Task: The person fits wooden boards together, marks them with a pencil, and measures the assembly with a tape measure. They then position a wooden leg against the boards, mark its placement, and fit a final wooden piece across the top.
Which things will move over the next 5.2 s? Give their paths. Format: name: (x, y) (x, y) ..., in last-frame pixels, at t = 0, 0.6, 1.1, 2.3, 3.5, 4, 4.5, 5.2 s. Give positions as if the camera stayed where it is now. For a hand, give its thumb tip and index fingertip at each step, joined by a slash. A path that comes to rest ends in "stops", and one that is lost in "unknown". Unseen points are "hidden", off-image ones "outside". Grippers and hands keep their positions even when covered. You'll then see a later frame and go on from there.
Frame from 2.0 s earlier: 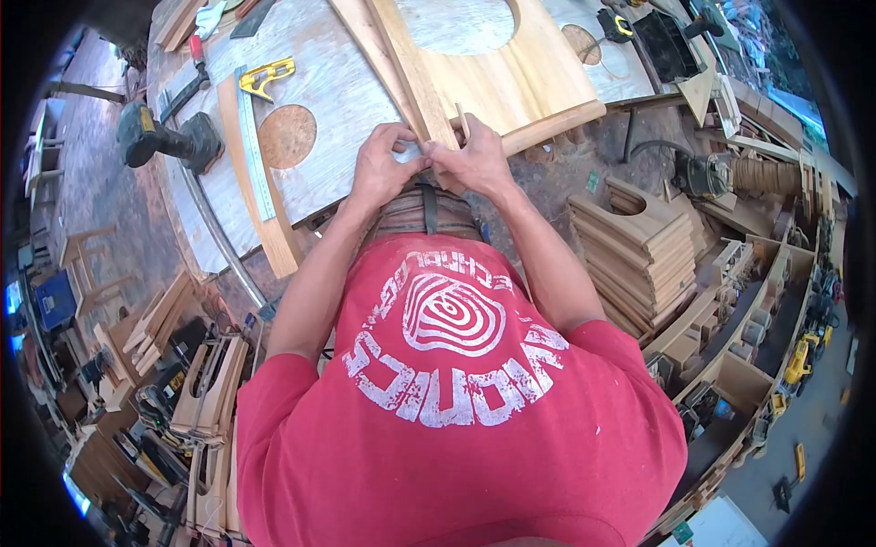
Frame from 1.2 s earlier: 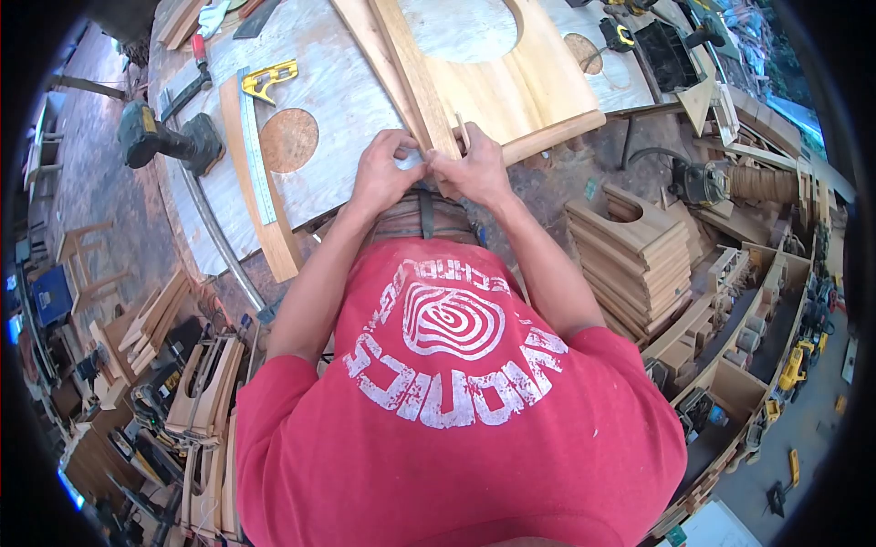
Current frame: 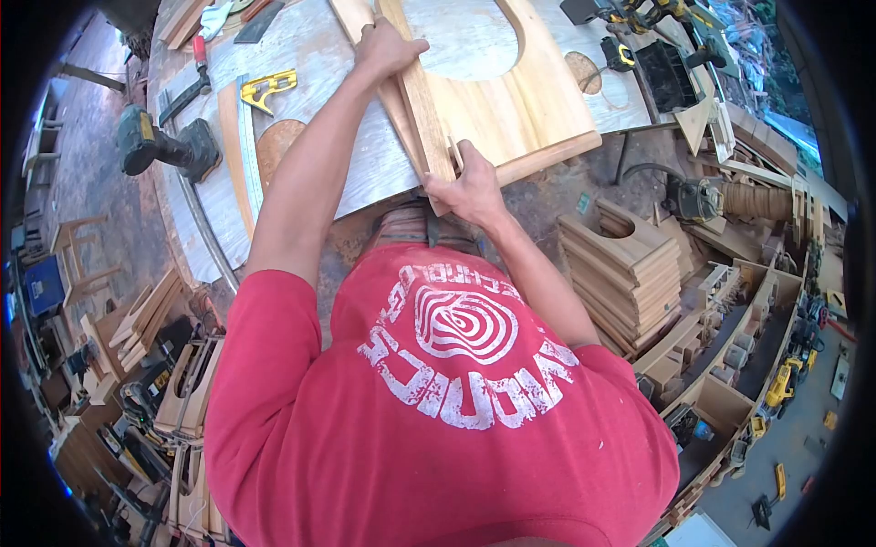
pencil: (457, 155) (460, 151) (464, 148) (464, 150) (522, 114) (446, 85) (474, 129) (505, 168)
right hand: (428, 178)/(455, 164) (427, 178)/(453, 160) (427, 178)/(453, 160) (427, 179)/(454, 159) (529, 95)/(498, 107) (440, 83)/(436, 72) (466, 129)/(456, 120) (498, 154)/(490, 158)

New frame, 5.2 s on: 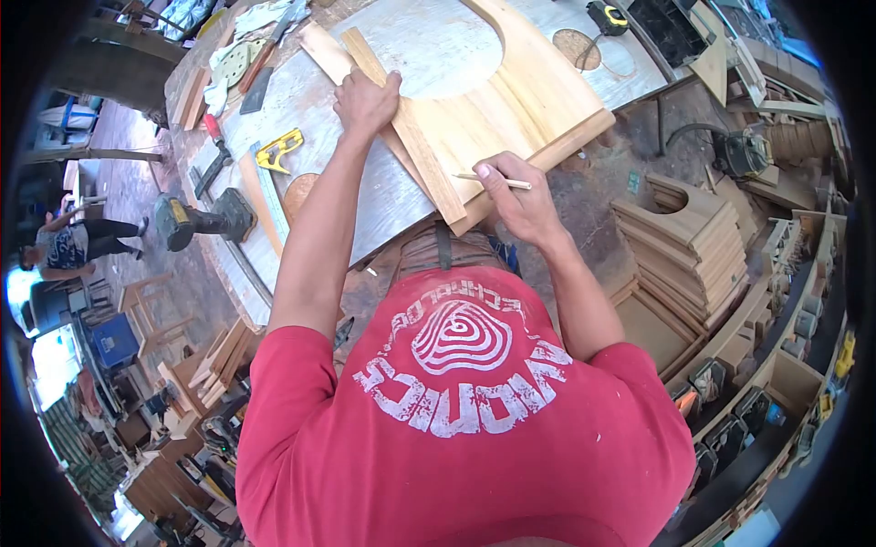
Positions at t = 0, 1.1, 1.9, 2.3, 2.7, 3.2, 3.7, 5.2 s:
wooden leg slat: (405, 123) (301, 117) (346, 132) stops
wooden leg slat: (274, 235) (274, 235) (269, 228) (281, 236) (312, 130) (492, 68) (403, 53) (409, 53)
pencil: (495, 181) (470, 165) (444, 225) (440, 230) (470, 169) (454, 116) (437, 66) (435, 30)
left hand: (396, 75)/(356, 76) (290, 66)/(252, 53) (325, 239)/(295, 230) (294, 232)/(262, 231) (347, 198)/(276, 166) (442, 184)/(424, 133) (428, 150)/(413, 128) (434, 149)/(409, 113)
right hand: (482, 170)/(480, 174) (428, 192)/(437, 155) (426, 241)/(431, 217) (421, 245)/(425, 220) (400, 213)/(414, 154) (416, 158)/(426, 64) (384, 131)/(376, 71) (418, 99)/(389, 50)

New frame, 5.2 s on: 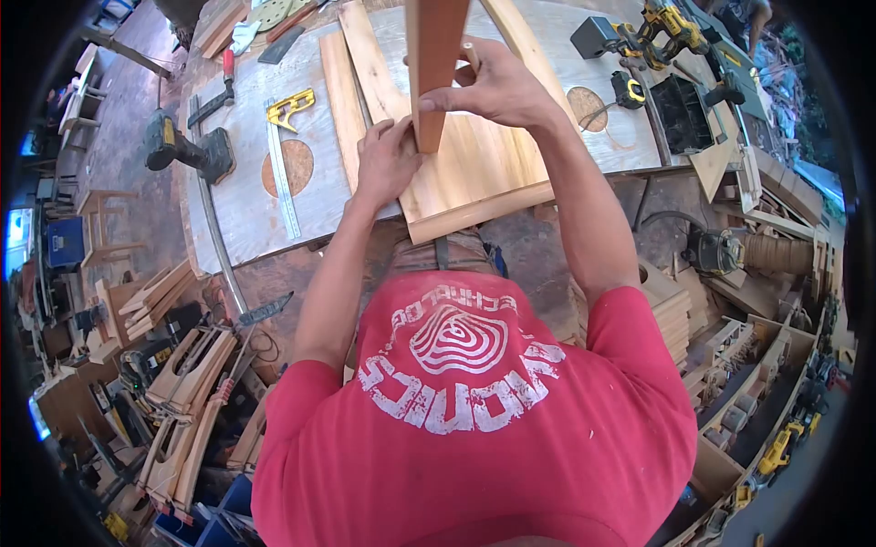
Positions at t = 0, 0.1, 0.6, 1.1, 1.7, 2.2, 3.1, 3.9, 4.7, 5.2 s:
wooden leg slat: (434, 62) (446, 59) (445, 56) (383, 54) (520, 65) (532, 31) (444, 45) (439, 54) (429, 61) (428, 61)
pencil: (465, 49) (476, 54) (467, 64) (459, 73) (569, 55) (531, 69) (472, 97) hidden hidden hidden
left hand: (422, 157)/(411, 116) (421, 156)/(407, 116) (417, 155)/(406, 118) (419, 159)/(404, 127) (366, 136)/(327, 62) (460, 166)/(450, 127) (445, 160)/(438, 136) (440, 166)/(431, 144) (438, 162)/(437, 138) (439, 161)/(438, 136)
right hand: (425, 105)/(418, 53) (428, 100)/(423, 55) (422, 110)/(423, 68) (422, 117)/(424, 58) (587, 88)/(566, 46) (496, 115)/(497, 101) (433, 130)/(456, 67) (426, 132)/(448, 78) (422, 149)/(441, 105) (424, 148)/(442, 105)

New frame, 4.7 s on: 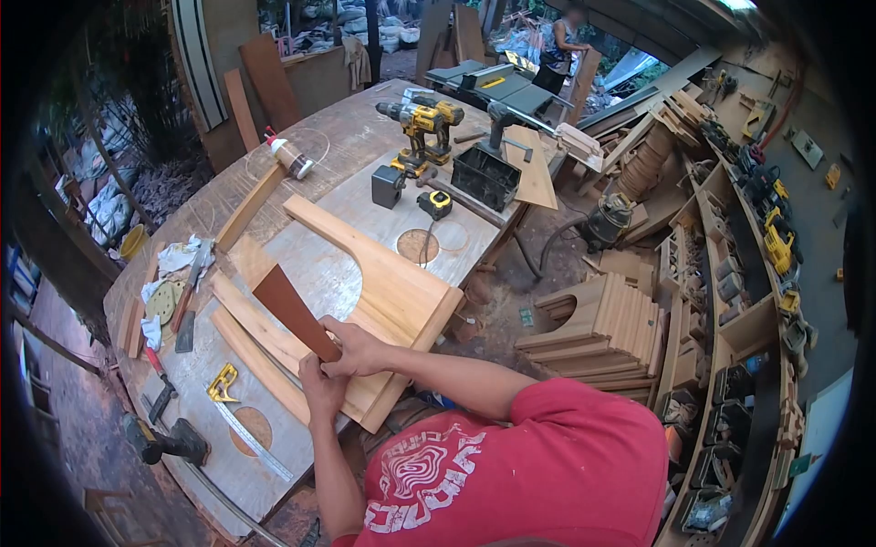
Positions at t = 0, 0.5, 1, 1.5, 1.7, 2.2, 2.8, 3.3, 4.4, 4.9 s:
wooden leg slat: (290, 306) (290, 307) (289, 307) (289, 307) (289, 307) (316, 271) (329, 284) (344, 294) (318, 284) (309, 289)
left hand: (345, 369)/(332, 353) (345, 368)/(332, 351) (346, 368)/(331, 353) (346, 368)/(331, 352) (346, 368)/(331, 352) (341, 371)/(314, 351) (337, 380)/(306, 350) (336, 388)/(295, 361) (327, 375)/(285, 351) (326, 380)/(290, 351)
right hand: (324, 371)/(316, 333) (325, 370)/(316, 334) (325, 369)/(316, 333) (325, 369)/(316, 334) (324, 368)/(315, 332) (325, 370)/(317, 337) (324, 374)/(315, 356) (329, 373)/(314, 346) (314, 365)/(301, 343) (310, 366)/(304, 350)

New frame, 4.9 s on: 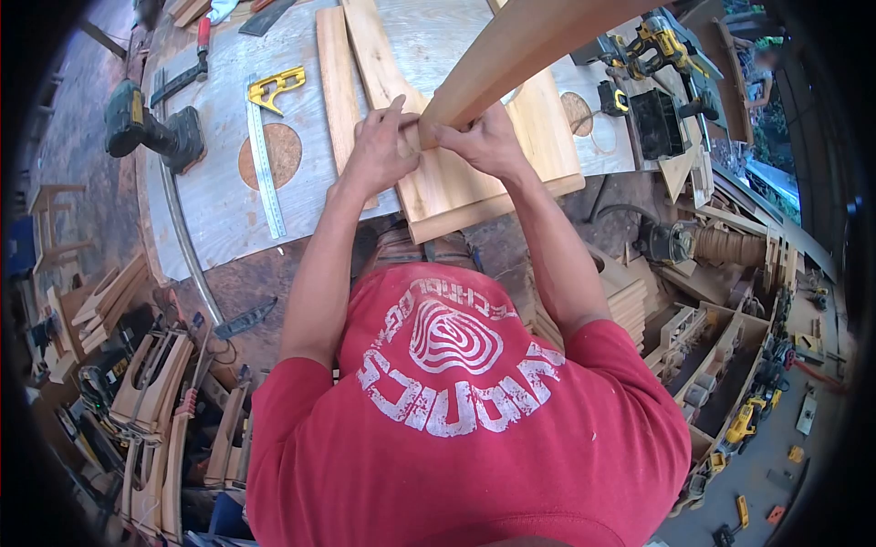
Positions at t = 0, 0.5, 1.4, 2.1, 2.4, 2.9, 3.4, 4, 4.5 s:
wooden leg slat: (500, 57) (504, 58) (492, 58) (391, 54) (368, 66) (373, 56) (377, 51) (401, 36) (424, 36)
pencil: hidden hidden hidden (491, 145) (482, 144) (496, 146) (507, 141) (561, 185) (559, 261)
left hand: (415, 155)/(402, 97) (416, 156)/(402, 98) (430, 149)/(424, 110) (446, 147)/(435, 133) (445, 147)/(433, 133) (447, 147)/(432, 132) (441, 147)/(433, 131) (446, 148)/(440, 128) (430, 152)/(419, 118)
right hand: (435, 130)/(439, 107) (435, 129)/(440, 106) (448, 134)/(456, 87) (488, 128)/(479, 132) (477, 131)/(471, 133) (490, 133)/(488, 141) (499, 124)/(497, 136) (551, 161)/(546, 182) (559, 240)/(546, 247)

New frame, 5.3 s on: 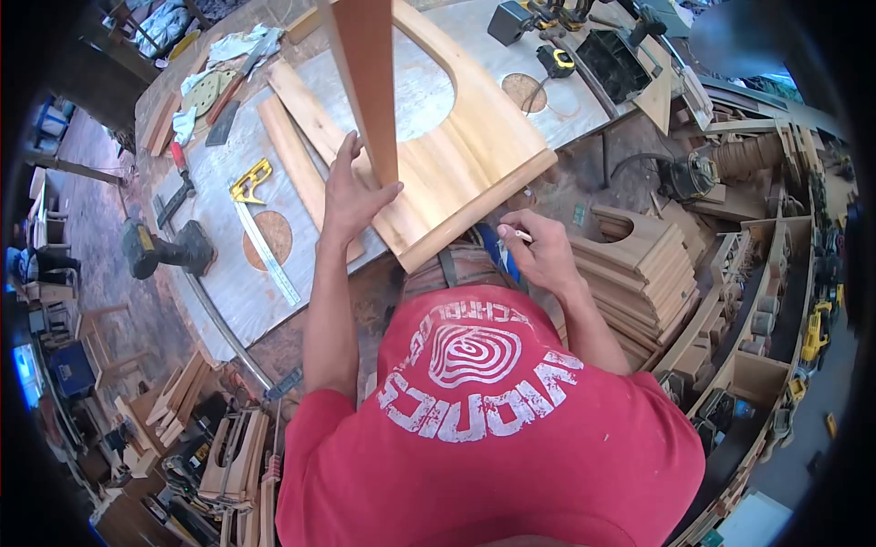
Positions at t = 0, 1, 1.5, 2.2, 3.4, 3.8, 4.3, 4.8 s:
wooden leg slat: (301, 171) (301, 171) (301, 171) (409, 58) (478, 30) (472, 28) (473, 28) (430, 50)
wooden leg slat: (370, 89) (284, 254) (261, 219) stops
pencil: (517, 234) (581, 135) (562, 175) hidden (555, 36) (552, 32) (552, 31) (581, 23)
left hand: (396, 184)/(350, 134) (344, 268)/(313, 287) (296, 224)/(258, 238) (467, 162)/(425, 135) (519, 105)/(502, 91) (512, 109)/(501, 88) (515, 110)/(501, 90) (512, 109)/(503, 100)
right hand: (506, 230)/(508, 225) (573, 138)/(570, 133) (550, 178)/(550, 174) (524, 141)/(509, 89) (564, 56)/(536, 27) (565, 56)/(536, 27) (570, 58)/(535, 29) (579, 32)/(559, 25)

